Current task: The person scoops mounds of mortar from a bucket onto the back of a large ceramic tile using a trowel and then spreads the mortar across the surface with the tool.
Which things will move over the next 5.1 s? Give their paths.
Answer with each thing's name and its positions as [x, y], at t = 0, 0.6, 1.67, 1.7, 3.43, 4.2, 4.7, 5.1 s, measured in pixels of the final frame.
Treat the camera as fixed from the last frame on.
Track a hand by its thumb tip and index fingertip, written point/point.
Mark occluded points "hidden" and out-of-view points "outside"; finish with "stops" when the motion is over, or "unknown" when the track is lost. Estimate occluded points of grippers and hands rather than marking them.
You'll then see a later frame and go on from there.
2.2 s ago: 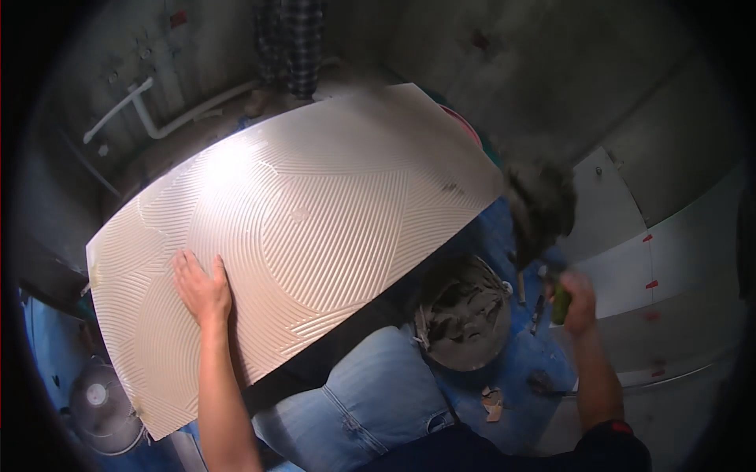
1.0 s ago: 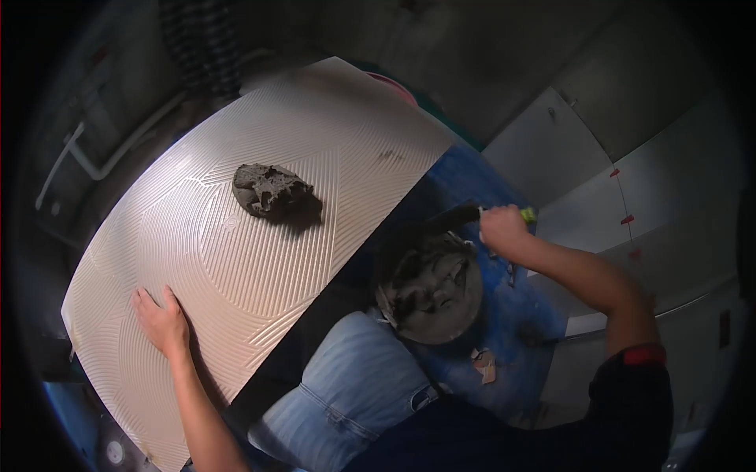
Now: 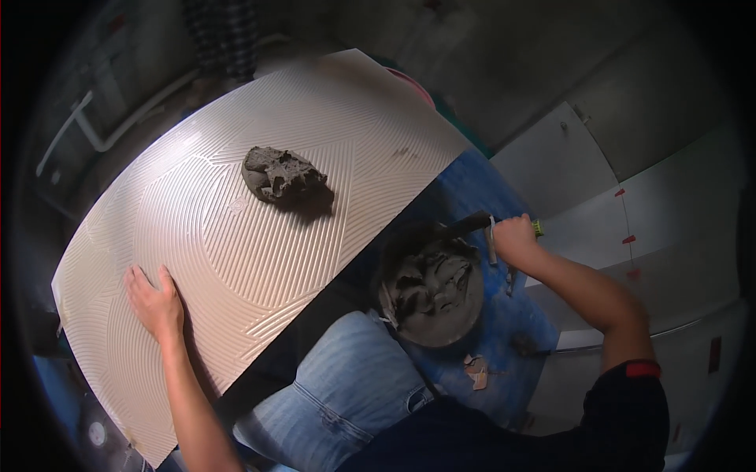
trowel with green handle: [480, 223] [423, 251] [438, 281] [437, 281] [400, 122] [470, 241] [464, 292] [441, 288]
right hand: [502, 240]/[506, 240] [444, 265]/[451, 255] [446, 291]/[462, 289] [447, 291]/[462, 289] [408, 164]/[426, 168] [497, 262]/[499, 259] [460, 309]/[465, 309] [434, 305]/[442, 308]

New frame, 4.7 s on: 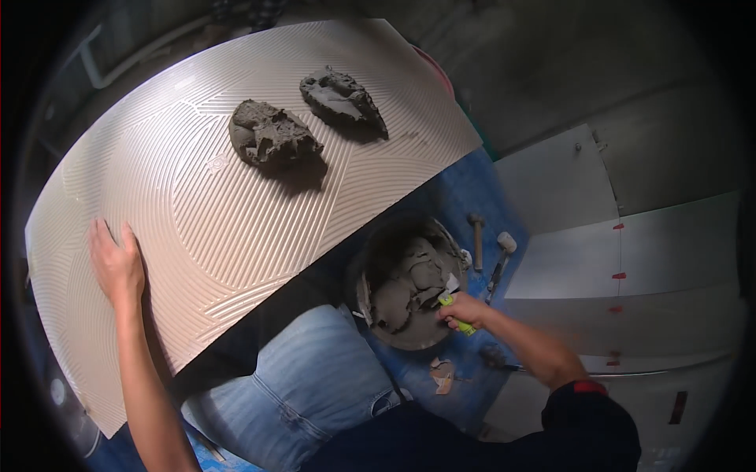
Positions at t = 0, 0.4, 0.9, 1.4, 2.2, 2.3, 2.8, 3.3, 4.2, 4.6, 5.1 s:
trowel with green handle: [444, 295] [421, 288] [483, 263] [192, 183] [458, 258] [449, 268] [424, 303] [414, 292] [496, 74] [462, 92] [454, 268]
left hand: [120, 225]/[94, 219] [117, 226]/[95, 218] [112, 242]/[97, 225] [87, 292]/[67, 299] [82, 299]/[62, 302] [81, 301]/[61, 304] unknown
right hand: [437, 313]/[442, 313] [411, 305]/[419, 309] [489, 303]/[482, 304] [233, 248]/[252, 227] [470, 274]/[484, 275] [456, 282]/[468, 281] [427, 301]/[430, 313] [419, 289]/[422, 303] [474, 108]/[478, 116] [446, 133]/[459, 128] [482, 297]/[489, 285]

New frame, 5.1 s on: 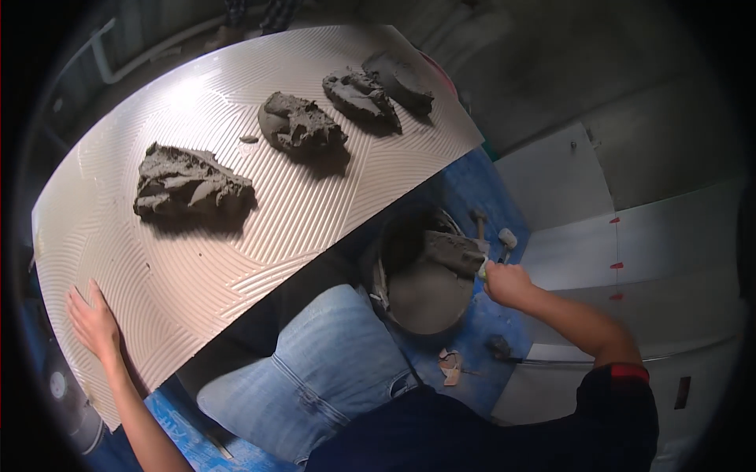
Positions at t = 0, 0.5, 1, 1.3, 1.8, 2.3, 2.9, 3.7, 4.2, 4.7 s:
trowel with green handle: [464, 256] [451, 280] [439, 289] [449, 271] [501, 68] [329, 74] [448, 264] [426, 309] [425, 260] [431, 260]
right hand: [491, 283]/[497, 272] [470, 289]/[474, 288] [432, 294]/[436, 298] [451, 293]/[455, 294] [460, 147]/[460, 142] [328, 192]/[342, 180] [468, 273]/[485, 277] [424, 296]/[434, 309] [433, 267]/[444, 259] [440, 267]/[451, 263]

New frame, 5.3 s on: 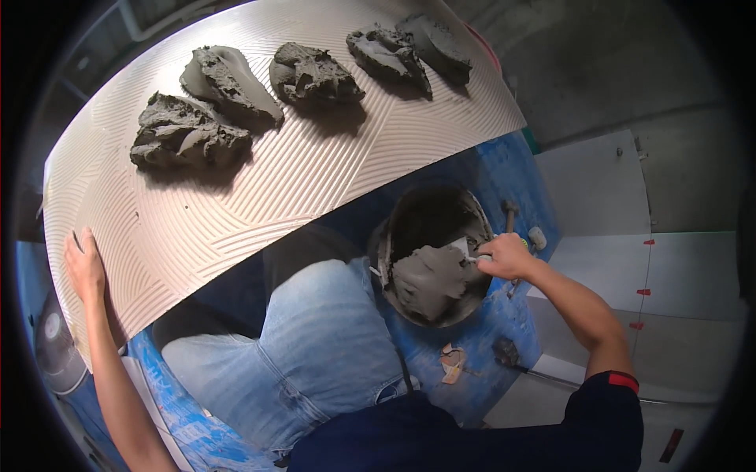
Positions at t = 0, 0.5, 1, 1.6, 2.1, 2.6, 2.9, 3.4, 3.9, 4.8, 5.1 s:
trowel with green handle: [462, 254] [408, 168] [96, 155] [489, 257] [489, 280] [461, 295] [505, 272] [474, 292] [479, 294] outside [127, 105]
left hand: [84, 236]/[67, 235] [91, 254]/[76, 244] [90, 257]/[76, 254] [80, 256]/[68, 251] [76, 263]/[65, 257] [77, 264]/[67, 256] unknown
right hand: [482, 262]/[489, 260] [469, 216]/[452, 228] [133, 225]/[158, 192] [509, 306]/[518, 303] [512, 296]/[517, 298] [472, 309]/[480, 307] [517, 285]/[529, 283] [482, 303]/[485, 308] [491, 314]/[493, 315] [537, 125]/[518, 98] [162, 143]/[191, 125]

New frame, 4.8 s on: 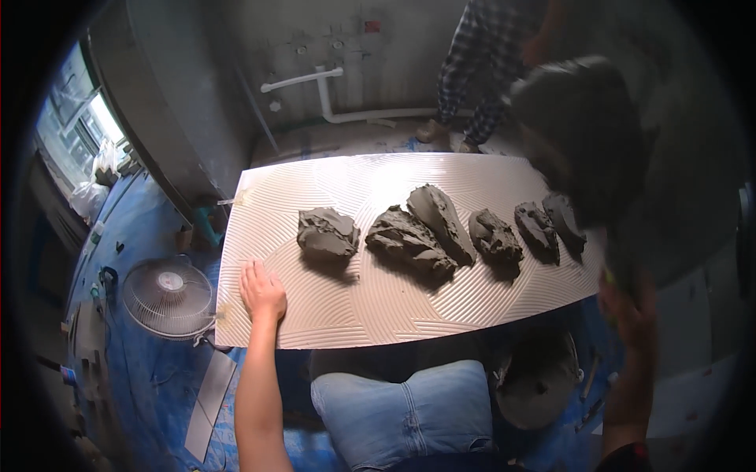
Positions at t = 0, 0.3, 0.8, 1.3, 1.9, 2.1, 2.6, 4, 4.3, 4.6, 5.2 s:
trowel with green handle: [608, 236] [394, 207] [580, 291] [568, 371] [529, 391] [527, 391] [531, 384] [537, 382] [546, 380] [624, 323] [569, 206]
left hand: [271, 275]/[255, 263] [281, 271]/[264, 258] [269, 274]/[253, 261] [259, 265]/[246, 253] [258, 266]/[246, 254] [253, 265]/[242, 253] [257, 266]/[244, 255] [261, 267]/[249, 254] [261, 268]/[248, 256] [262, 271]/[249, 258] [269, 272]/[254, 258]
right hand: [594, 292]/[593, 280] [418, 247]/[436, 245] [560, 357]/[563, 349] [571, 386]/[579, 394] [532, 387]/[530, 398] [533, 388]/[528, 400] [536, 381]/[531, 391] [543, 378]/[533, 386] [547, 382]/[533, 392] [625, 335]/[613, 339] [553, 254]/[558, 262]

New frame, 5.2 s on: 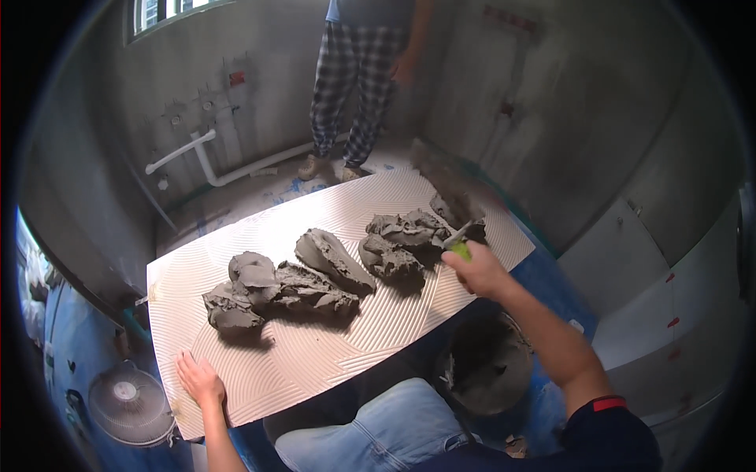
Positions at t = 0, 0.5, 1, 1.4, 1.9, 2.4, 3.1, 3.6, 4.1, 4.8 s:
trowel with green handle: [450, 206] [443, 250] [422, 262] [460, 254] [431, 268] [437, 268] [446, 273] [407, 316] [413, 205] [476, 216]
grey mortar bucket: [487, 362] [487, 362] [487, 362] [487, 362] [482, 369] [483, 372] outside outside outside outside
left hand: [202, 360]/[185, 351] [204, 370]/[187, 356] [205, 372]/[186, 357] [277, 402]/[271, 395] [487, 326]/[476, 324] [519, 399]/[515, 400] outside outside outside [320, 386]/[265, 403]
right hand: [447, 259]/[457, 262] [456, 235]/[467, 255] [446, 270]/[467, 258] [459, 245]/[474, 266] [447, 266]/[477, 276] [449, 267]/[473, 279] [445, 266]/[466, 287] [415, 314]/[437, 332] [430, 212]/[454, 215] [498, 215]/[507, 204]

